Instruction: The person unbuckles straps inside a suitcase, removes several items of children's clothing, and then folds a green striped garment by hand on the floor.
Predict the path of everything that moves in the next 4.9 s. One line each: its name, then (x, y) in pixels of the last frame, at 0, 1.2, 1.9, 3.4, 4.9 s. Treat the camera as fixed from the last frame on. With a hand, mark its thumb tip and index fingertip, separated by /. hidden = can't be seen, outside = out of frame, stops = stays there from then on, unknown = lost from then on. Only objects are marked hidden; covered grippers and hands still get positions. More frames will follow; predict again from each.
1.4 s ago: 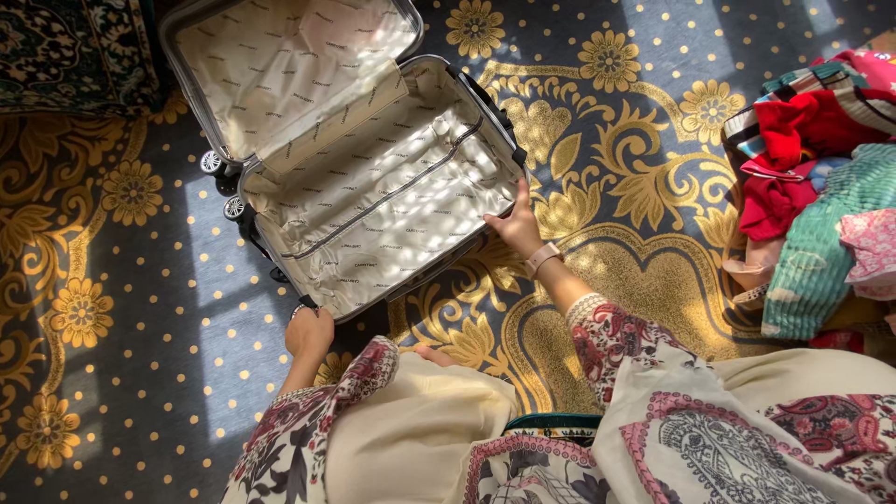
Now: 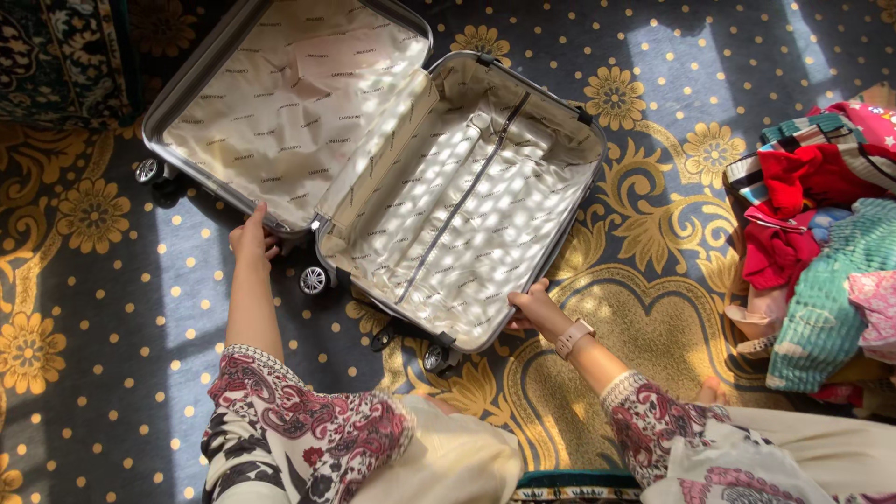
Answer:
open hard-shell suitcase with beige lining: (392, 168) (321, 97) (451, 111) stops
teal ribbed child's hoodie: (833, 294) (833, 294) (833, 294) (833, 294) outside
left hand: (263, 207)/(265, 222) (179, 152)/(171, 155) (400, 239)/(387, 209) (737, 288)/(744, 247) (844, 192)/(831, 170)
right hand: (509, 297)/(522, 295) (429, 240)/(464, 237) (435, 266)/(452, 258) (877, 379)/(885, 349) outside

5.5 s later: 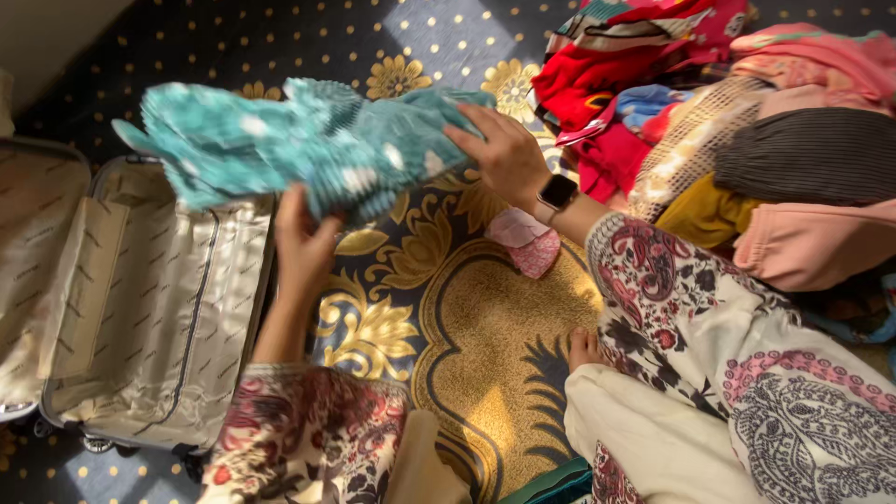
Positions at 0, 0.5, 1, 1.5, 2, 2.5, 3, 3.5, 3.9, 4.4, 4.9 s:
teal ribbed child's hoodie: (322, 147) (386, 185) (395, 194) (402, 195) (404, 188) (407, 189) (440, 210) (450, 209) (456, 218) (458, 217) (448, 211)
small pink floral garment: (525, 241) (524, 230) (555, 196) (526, 208) (566, 252) (568, 217) stops
left hand: (339, 218)/(326, 184) (398, 261)/(357, 237) (404, 251)/(360, 225) (396, 262)/(372, 218) (398, 248)/(357, 228) (414, 263)/(414, 256) (411, 247)/(396, 246) (450, 245)/(439, 209) (425, 189)/(404, 176) (389, 155)/(411, 159) (455, 253)/(446, 219)
right hand: (478, 149)/(453, 125) (526, 258)/(514, 232) (512, 235)/(483, 204) (545, 225)/(542, 218) (546, 228)/(541, 211) (497, 220)/(482, 212) (500, 238)/(501, 227) (502, 209)/(507, 173) (523, 171)/(535, 145) (534, 157)/(533, 154) (478, 225)/(476, 194)

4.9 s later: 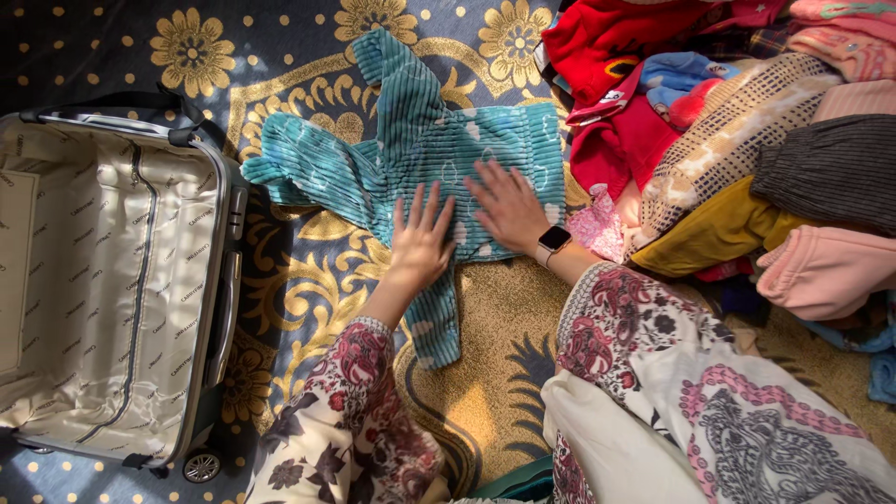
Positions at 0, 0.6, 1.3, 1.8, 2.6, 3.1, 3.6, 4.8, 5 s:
teal ribbed child's hoodie: (445, 179) (445, 179) (442, 180) (443, 178) (443, 182) (445, 183) (442, 190) (460, 187) (468, 189)
left hand: (454, 238)/(443, 194) (412, 227)/(419, 205) (376, 199)/(392, 199) (407, 214)/(394, 195) (440, 218)/(423, 178) (440, 216)/(422, 176) (409, 236)/(424, 230) (397, 213)/(397, 191) (448, 250)/(450, 228)
right hand: (483, 202)/(482, 165) (471, 258)/(443, 251) (441, 200)/(441, 187) (431, 203)/(427, 179) (438, 113)/(452, 92) (442, 96)/(443, 93) (490, 96)/(504, 78) (473, 195)/(467, 182) (495, 164)/(477, 171)

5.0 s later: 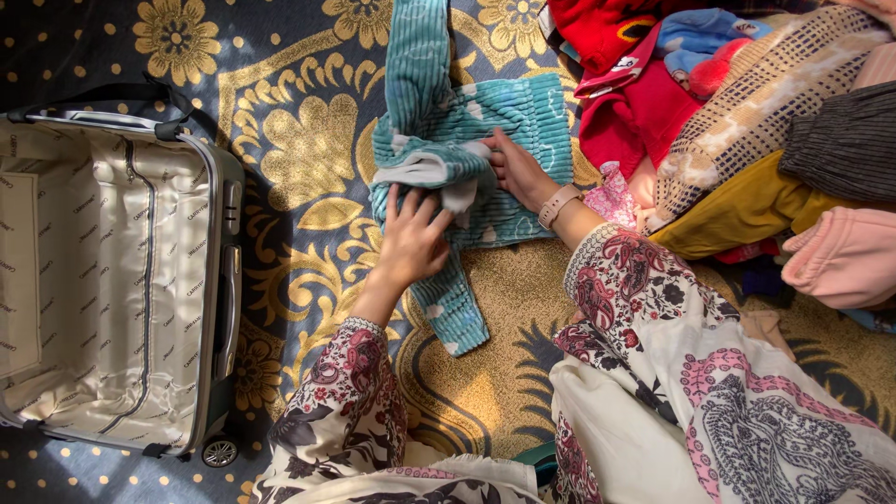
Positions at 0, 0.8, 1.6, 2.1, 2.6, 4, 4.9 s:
left hand: (441, 235)/(442, 212) (411, 203)/(405, 184) (449, 198)/(449, 161) (447, 195)/(449, 154) (393, 80)/(369, 64) (438, 223)/(434, 171) (409, 197)/(348, 170)
right hand: (491, 139)/(473, 147) (473, 134)/(484, 129) (448, 183)/(444, 142) (445, 188)/(445, 137) (447, 190)/(445, 138) (452, 292)/(438, 288) (437, 191)/(457, 150)

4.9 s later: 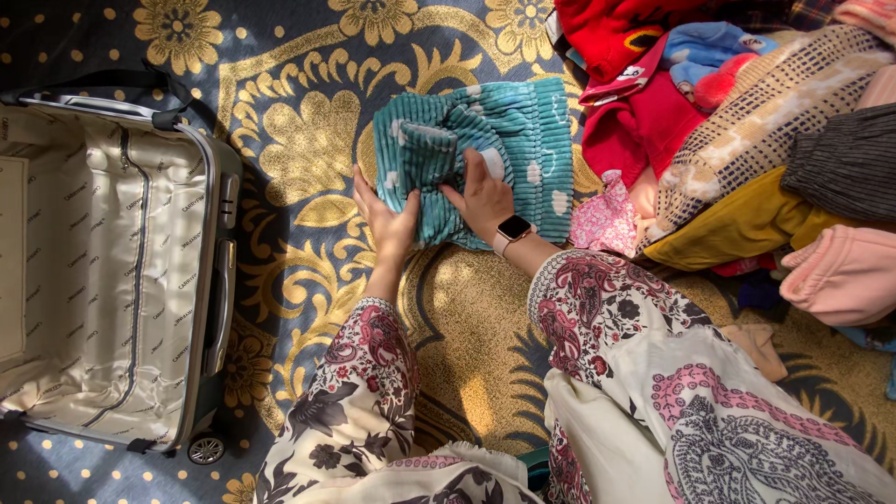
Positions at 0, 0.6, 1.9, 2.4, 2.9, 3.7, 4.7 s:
open hard-shell suitcase with beige lining: (109, 276) (109, 276) (109, 276) (109, 276) (109, 276) (109, 276) (90, 296)
teal ribbed child's hoodie: (473, 165) (483, 161) (545, 147) (551, 143) (508, 201) (502, 199) (499, 199)
left hand: (416, 193)/(356, 163) (424, 187)/(413, 175) (592, 251)/(594, 198) (466, 243)/(463, 210) (472, 191)/(424, 179) (472, 173)/(426, 177) (264, 288)/(220, 278)
right hand: (445, 189)/(467, 148) (440, 184)/(437, 136) (553, 147)/(592, 119) (547, 134)/(573, 105) (514, 169)/(536, 119) (533, 193)/(569, 148) (544, 183)/(582, 142)

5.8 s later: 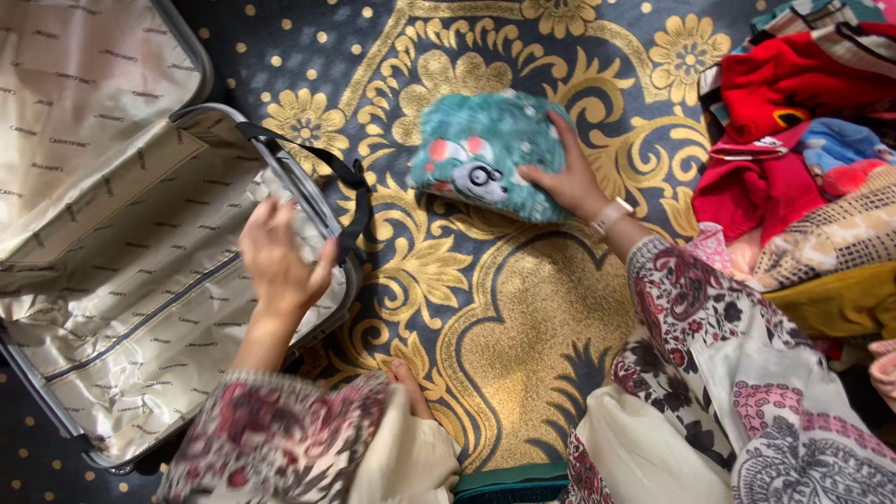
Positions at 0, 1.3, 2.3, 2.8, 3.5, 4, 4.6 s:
teal ribbed child's hoodie: (493, 154) (345, 41) (323, 39) stops
left hand: (330, 242)/(290, 204) (331, 97)/(348, 49) (390, 172)/(377, 113) (515, 209)/(525, 176) (637, 321)/(680, 291) (624, 293)/(667, 251) (576, 255)/(613, 208)
right hand: (519, 174)/(549, 110) (409, 70)/(372, 39) (473, 162)/(460, 130) (617, 241)/(603, 208) (700, 364)/(695, 327) (777, 310)/(761, 267) (659, 240)/(651, 210)

